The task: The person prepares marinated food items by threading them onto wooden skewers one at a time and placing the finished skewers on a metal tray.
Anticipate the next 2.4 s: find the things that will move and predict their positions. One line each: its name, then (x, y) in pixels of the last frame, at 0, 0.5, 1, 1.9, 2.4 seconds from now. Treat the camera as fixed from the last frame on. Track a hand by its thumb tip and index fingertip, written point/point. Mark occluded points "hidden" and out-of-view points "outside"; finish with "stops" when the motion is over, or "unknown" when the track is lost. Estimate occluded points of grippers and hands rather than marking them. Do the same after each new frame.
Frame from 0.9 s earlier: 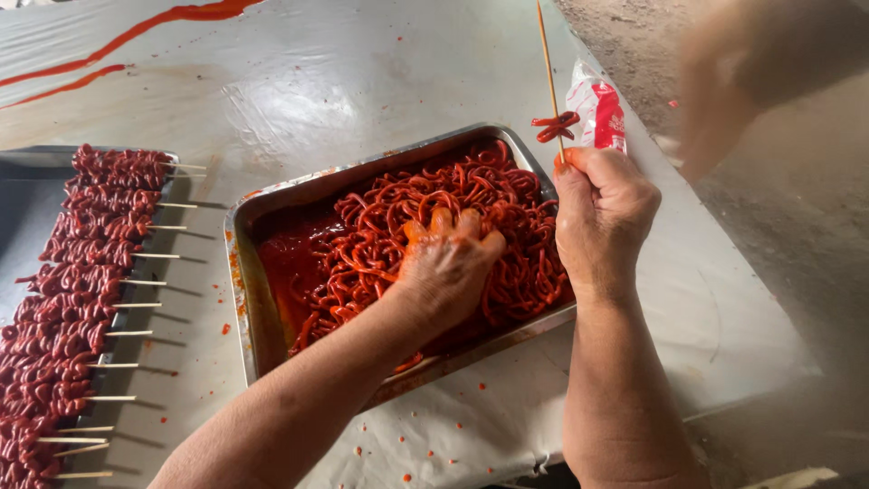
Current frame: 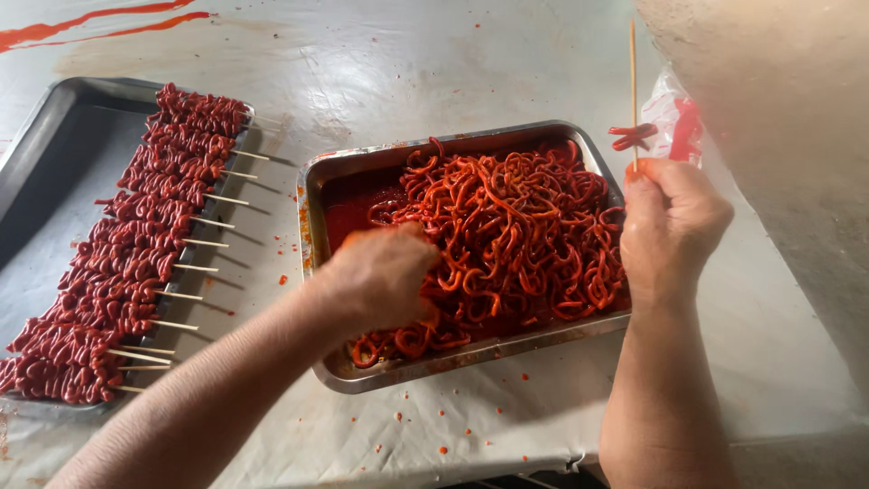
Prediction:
wooden skewer with a small red intestine piece: (634, 115) (605, 122) (593, 131) (578, 141) (568, 142)
tangle of red marinated intestines: (502, 242) (467, 264) (489, 242) (469, 247) (486, 240)
left hand: (418, 292)/(420, 268) (420, 188)/(444, 167) (385, 256)/(399, 259) (403, 190)/(406, 202) (422, 210)/(419, 200)
right hand: (639, 178)/(632, 173) (620, 186)/(608, 175) (607, 188)/(605, 179) (597, 196)/(591, 186) (591, 192)/(588, 182)

